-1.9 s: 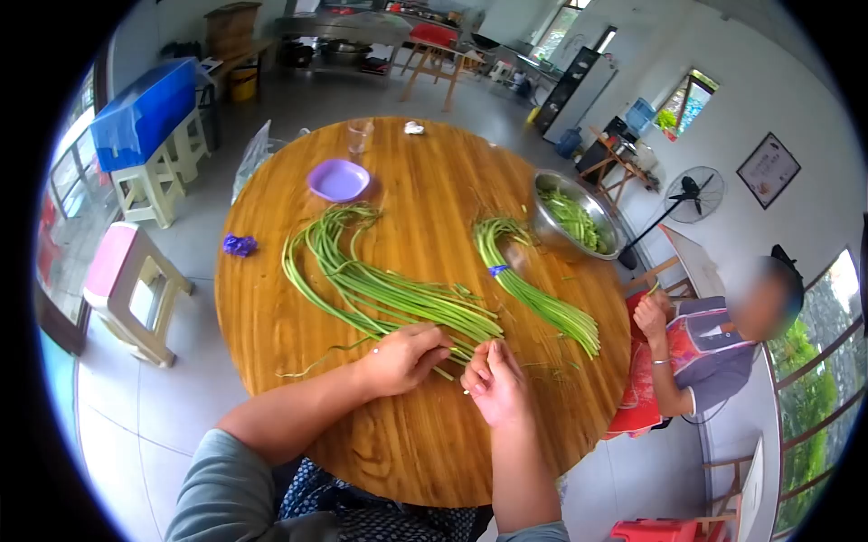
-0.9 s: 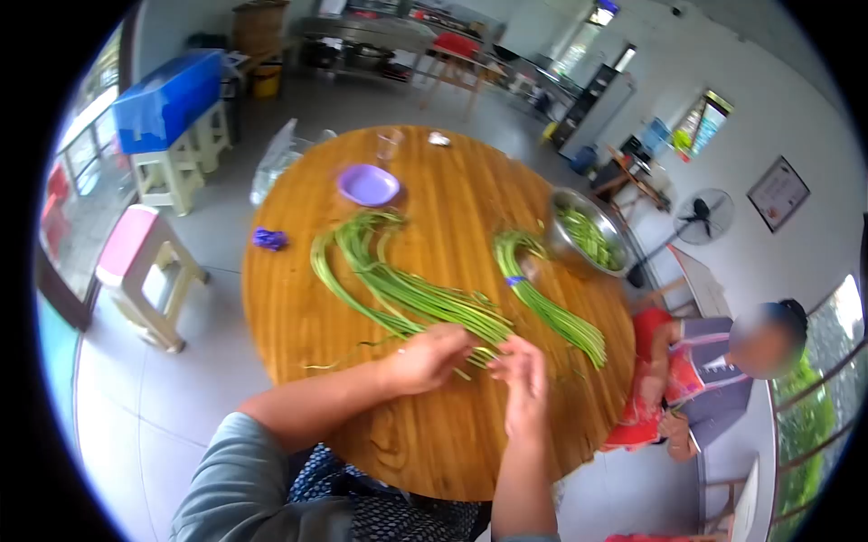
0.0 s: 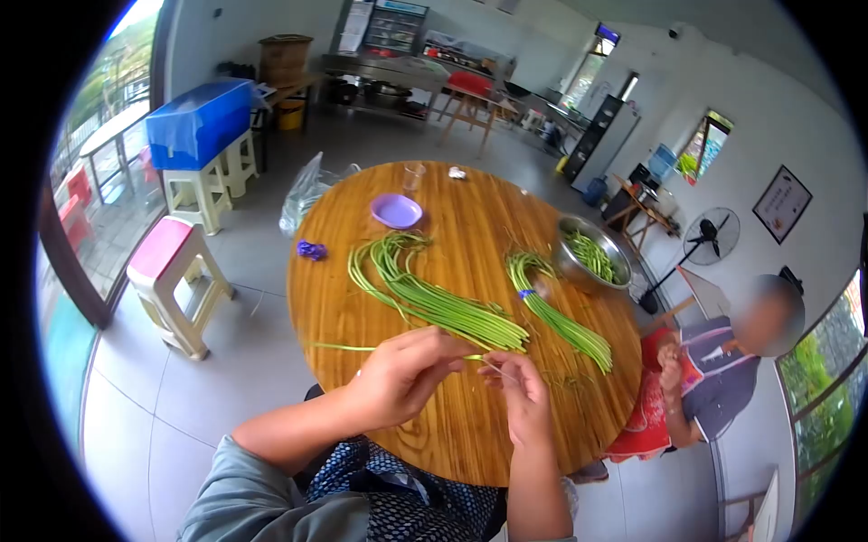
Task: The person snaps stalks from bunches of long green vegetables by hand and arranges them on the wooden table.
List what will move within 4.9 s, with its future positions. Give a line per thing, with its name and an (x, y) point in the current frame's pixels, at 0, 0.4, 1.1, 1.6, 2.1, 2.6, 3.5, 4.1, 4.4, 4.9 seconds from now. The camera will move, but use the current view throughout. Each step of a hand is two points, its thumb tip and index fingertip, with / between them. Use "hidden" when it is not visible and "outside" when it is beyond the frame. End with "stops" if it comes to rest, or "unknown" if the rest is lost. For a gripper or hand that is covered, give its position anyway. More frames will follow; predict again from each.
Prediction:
long green garlic scape: (407, 352) (401, 385) (413, 367) (427, 403) (420, 402) (425, 400) (462, 396) (443, 386) (424, 386) (420, 390)
left hand: (452, 367)/(468, 357) (461, 391)/(464, 381) (408, 356)/(424, 342) (459, 414)/(468, 409) (452, 411)/(462, 405) (452, 412)/(456, 409) (474, 409)/(483, 403) (474, 390)/(478, 379) (469, 406)/(478, 394) (462, 403)/(474, 391)
right hand: (504, 367)/(492, 356) (490, 392)/(485, 398) (610, 489)/(614, 487) (595, 490)/(609, 481) (597, 502)/(607, 492) (609, 503)/(616, 493) (611, 435)/(591, 420) (480, 406)/(490, 403) (480, 406)/(481, 407) (507, 408)/(514, 394)

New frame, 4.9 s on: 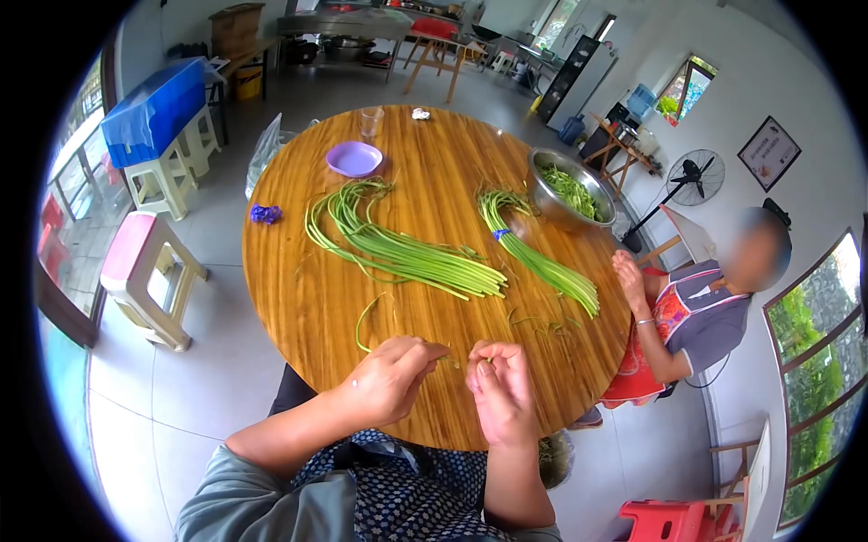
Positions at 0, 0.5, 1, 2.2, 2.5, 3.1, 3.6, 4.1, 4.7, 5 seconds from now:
long green garlic scape: (382, 356) (389, 346) (394, 360) (429, 362) (444, 388) (407, 370) (387, 356) (381, 355) (414, 367) (426, 329)
left hand: (431, 367)/(443, 353) (429, 355)/(438, 341) (441, 368)/(448, 355) (434, 355)/(453, 351) (483, 407)/(495, 389) (450, 375)/(441, 371) (444, 374)/(450, 362) (444, 374)/(451, 362) (468, 373)/(473, 370) (434, 329)/(441, 324)
right hand: (483, 370)/(489, 353) (455, 377)/(459, 370) (458, 373)/(476, 360) (616, 438)/(620, 435) (511, 403)/(513, 389) (459, 368)/(468, 362) (459, 378)/(468, 366) (517, 351)/(522, 336) (468, 387)/(467, 384) (534, 405)/(535, 399)

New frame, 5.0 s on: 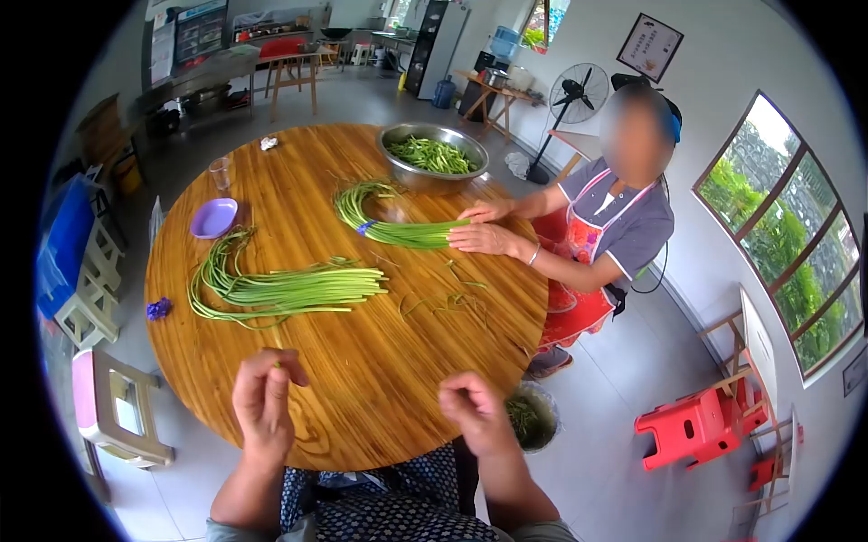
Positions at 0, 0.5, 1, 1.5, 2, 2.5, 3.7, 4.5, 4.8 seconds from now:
long green garlic scape: (275, 371) (332, 380) (272, 355) (315, 367) (340, 410) (316, 413) (331, 397) (329, 388) (339, 385)
left hand: (282, 369)/(289, 361) (337, 387)/(349, 376) (259, 349)/(281, 340) (317, 381)/(325, 341) (372, 406)/(376, 390) (346, 408)/(341, 394) (340, 403)/(336, 391) (334, 392)/(330, 361) (336, 398)/(334, 383)
right hand: (443, 396)/(443, 389) (363, 417)/(361, 387) (435, 417)/(442, 408) (580, 395)/(582, 390) (446, 396)/(446, 395) (360, 388)/(378, 398) (364, 362)/(363, 375) (377, 361)/(361, 375) (359, 371)/(364, 379)

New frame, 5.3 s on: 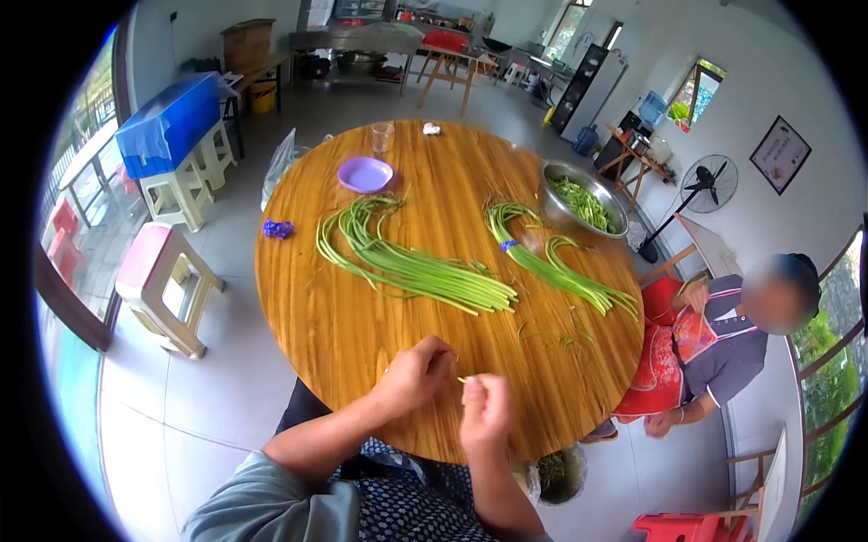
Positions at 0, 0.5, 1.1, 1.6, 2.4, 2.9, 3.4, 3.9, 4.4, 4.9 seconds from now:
long green garlic scape: (437, 366) (458, 383) (455, 386) (391, 381) (416, 395) (433, 403) hidden hidden hidden hidden
left hand: (449, 360)/(446, 353) (449, 393)/(462, 373) (460, 399)/(458, 387) (414, 376)/(407, 372) (384, 385)/(384, 377) (429, 417)/(440, 378) (440, 391)/(453, 368) (448, 308)/(451, 298) (460, 311)/(462, 303) (463, 318)/(468, 314)
right hand: (471, 378)/(471, 380) (472, 379)/(472, 387) (469, 376)/(468, 384) (534, 384)/(527, 382) (635, 214)/(624, 222) (437, 406)/(444, 405) (623, 464)/(633, 462) (623, 430)/(628, 426) (486, 294)/(491, 302) (490, 309)/(489, 314)

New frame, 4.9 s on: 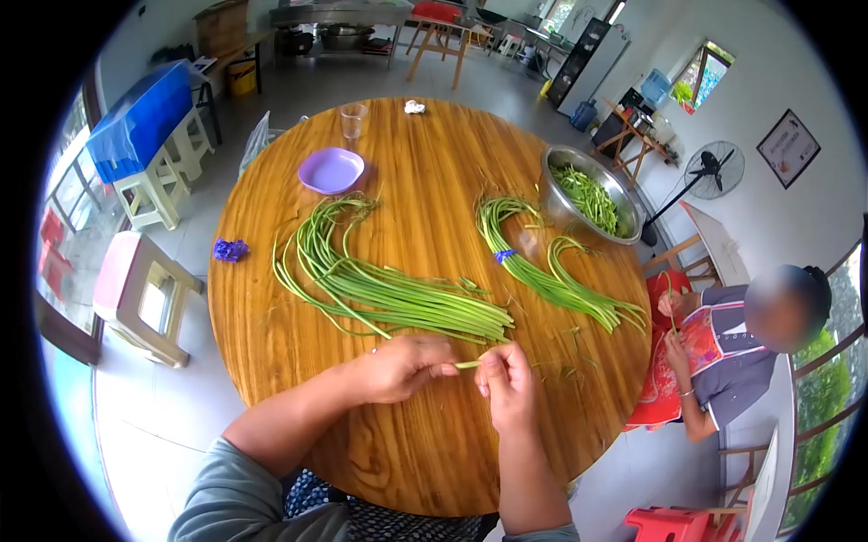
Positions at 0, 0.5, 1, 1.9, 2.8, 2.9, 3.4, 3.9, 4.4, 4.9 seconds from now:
long green garlic scape: (380, 333) (381, 336) (381, 341) (373, 337) (375, 334) (377, 334) (362, 327) (365, 330) (381, 340) (370, 346)
left hand: (446, 372)/(453, 366) (454, 379)/(454, 371) (454, 371)/(452, 362) (454, 364)/(451, 354) (447, 357)/(448, 349) (447, 357)/(448, 350) (437, 336)/(436, 329) (441, 350)/(441, 344) (450, 374)/(447, 367) (452, 377)/(451, 365)
right hand: (480, 357)/(479, 360) (458, 372)/(464, 358) (463, 367)/(468, 360) (473, 363)/(475, 354) (501, 370)/(505, 356) (498, 373)/(507, 360) (480, 363)/(487, 354) (636, 445)/(642, 437) (631, 469)/(638, 465) (468, 363)/(484, 373)

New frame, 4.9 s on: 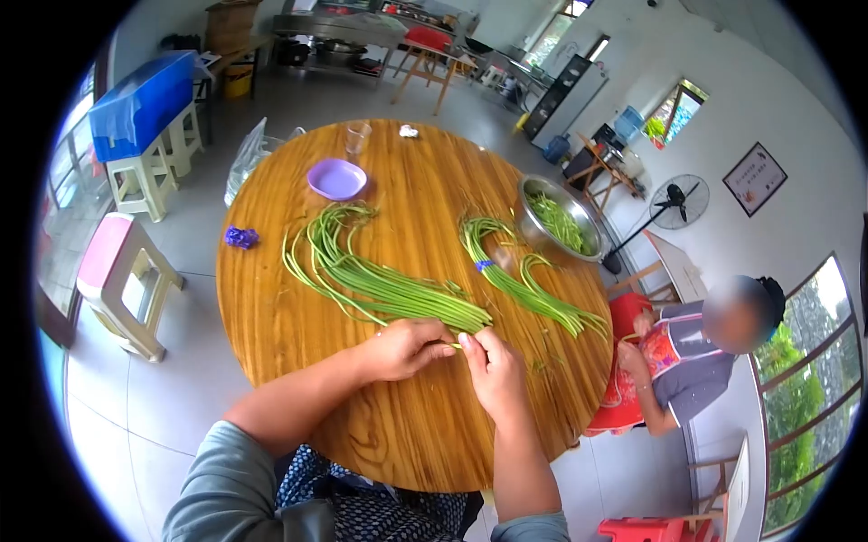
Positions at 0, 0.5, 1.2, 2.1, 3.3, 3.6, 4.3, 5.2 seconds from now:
long green garlic scape: (380, 322) (380, 324) (385, 327) (378, 335) (382, 324) (376, 325) (376, 326) (396, 335)
left hand: (448, 352)/(447, 342) (451, 340)/(451, 342) (451, 351)/(452, 346) (437, 342)/(439, 339) (439, 337)/(445, 330) (441, 333)/(441, 324) (442, 323)/(442, 320) (443, 333)/(440, 332)
right hand: (464, 335)/(476, 347) (479, 333)/(472, 340) (488, 335)/(487, 338) (443, 349)/(445, 345) (468, 340)/(468, 340) (474, 341)/(474, 345) (488, 341)/(480, 335) (568, 484)/(556, 485)

